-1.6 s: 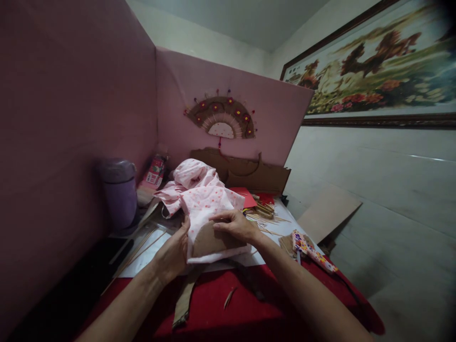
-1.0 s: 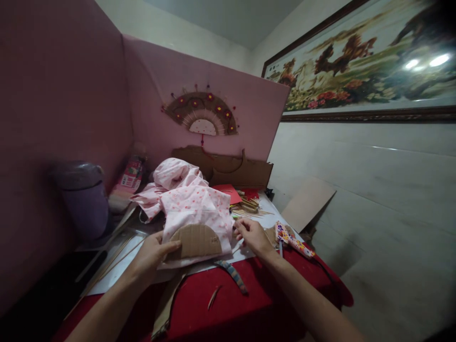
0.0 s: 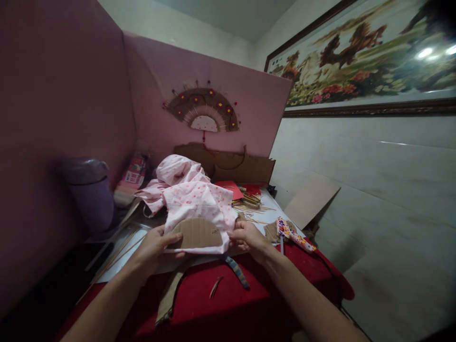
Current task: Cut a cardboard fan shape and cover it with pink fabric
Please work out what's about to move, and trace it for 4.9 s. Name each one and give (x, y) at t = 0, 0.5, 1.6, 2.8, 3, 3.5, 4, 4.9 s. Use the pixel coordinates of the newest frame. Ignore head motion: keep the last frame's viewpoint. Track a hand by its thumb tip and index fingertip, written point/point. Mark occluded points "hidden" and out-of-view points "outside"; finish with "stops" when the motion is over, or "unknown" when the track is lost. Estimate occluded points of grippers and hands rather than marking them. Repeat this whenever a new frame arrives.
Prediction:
semicircular cardboard piece: (195, 234) (194, 234) (195, 236) (195, 240) (196, 239) (197, 242) (202, 242) (202, 241)
left hand: (187, 235)/(185, 229) (185, 235)/(183, 231) (182, 236)/(181, 232) (183, 240)/(183, 235) (184, 229)/(185, 233) (180, 225)/(184, 233) unknown
right hand: (226, 235)/(229, 230) (230, 231)/(238, 230) (223, 231)/(224, 239) (220, 226)/(213, 225) (218, 230)/(213, 226) (220, 231)/(215, 229) (222, 230)/(218, 228) (226, 223)/(221, 225)

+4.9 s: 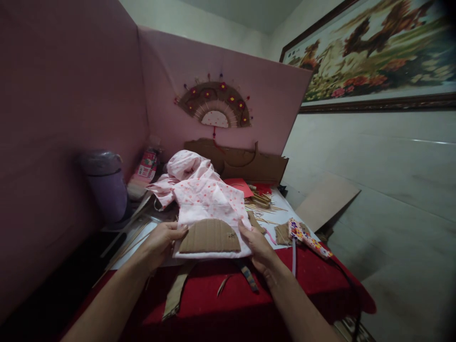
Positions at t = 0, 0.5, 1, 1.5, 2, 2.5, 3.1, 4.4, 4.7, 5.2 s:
left hand: (194, 229)/(193, 232) (195, 231)/(193, 231) (194, 230)/(194, 229) (194, 230)/(194, 229) (195, 230)/(194, 229) (195, 229)/(195, 228) (194, 228)/(194, 230) (202, 237)/(198, 224) (207, 238)/(204, 227) (209, 234)/(208, 224)
right hand: (236, 220)/(230, 222) (236, 220)/(229, 222) (235, 221)/(227, 223) (236, 220)/(228, 223) (237, 220)/(231, 223) (233, 227)/(227, 222) (228, 237)/(225, 222) stops

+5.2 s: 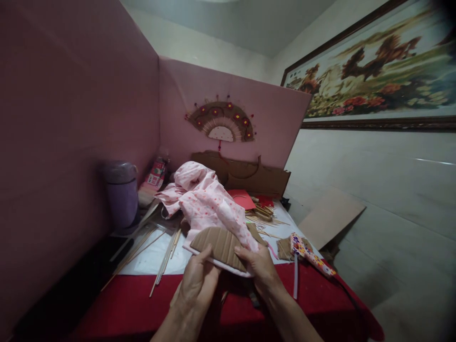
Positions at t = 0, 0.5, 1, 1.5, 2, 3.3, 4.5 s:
right hand: (235, 248)/(234, 237) (233, 252)/(233, 239) (237, 245)/(232, 241) (244, 238)/(233, 238) (232, 254)/(232, 241) (236, 252)/(236, 241) (244, 254)/(238, 257)

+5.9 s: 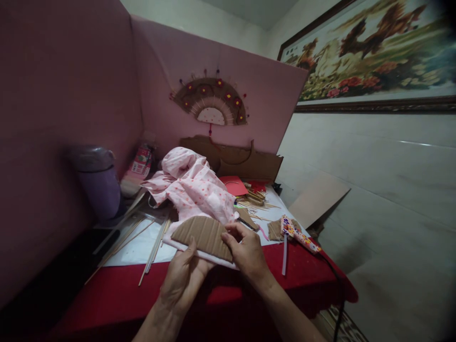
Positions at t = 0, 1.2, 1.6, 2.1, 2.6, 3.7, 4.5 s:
semicircular cardboard piece: (204, 237) (200, 235) (201, 235) (198, 234) (186, 230) (173, 204) (175, 217)
pink patterned fabric: (193, 188) (194, 189) (194, 189) (192, 188) (195, 188) (189, 177) (187, 181)
left hand: (201, 236)/(200, 221) (202, 240)/(205, 232) (203, 240)/(206, 231) (201, 242)/(202, 233) (186, 230)/(184, 217) (173, 205)/(174, 192) (177, 217)/(173, 204)
right hand: (224, 234)/(222, 231) (213, 261)/(208, 257) (218, 257)/(215, 259) (210, 263)/(198, 248) (260, 215)/(254, 216) (203, 214)/(198, 210) (256, 195)/(253, 194)

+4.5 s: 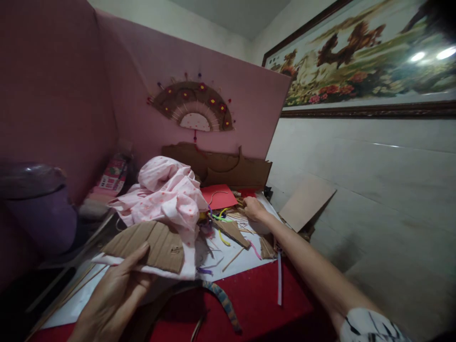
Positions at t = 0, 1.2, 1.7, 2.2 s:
semicircular cardboard piece: (148, 246) (126, 266) (121, 281) (117, 282)
pink patterned fabric: (165, 199) (156, 207) stops
gold-handled scissors: (242, 203) hidden hidden outside
left hand: (150, 246)/(148, 229) (129, 265)/(127, 241) (125, 282)/(122, 259) (123, 282)/(117, 260)

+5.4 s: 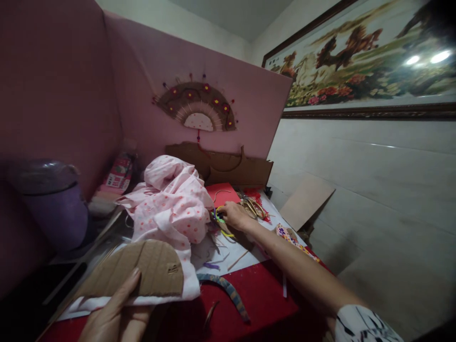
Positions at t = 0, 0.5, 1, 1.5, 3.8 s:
semicircular cardboard piece: hidden (138, 267) (136, 272) (128, 289) (191, 222)
pink patterned fabric: hidden (170, 203) (166, 207) (166, 213) (188, 190)
small black thread snips: (219, 215) (228, 212) (256, 258) outside (242, 202)
right hand: (224, 214)/(218, 213) (236, 211)/(232, 210) (261, 281)/(255, 272) outside (237, 194)/(226, 194)

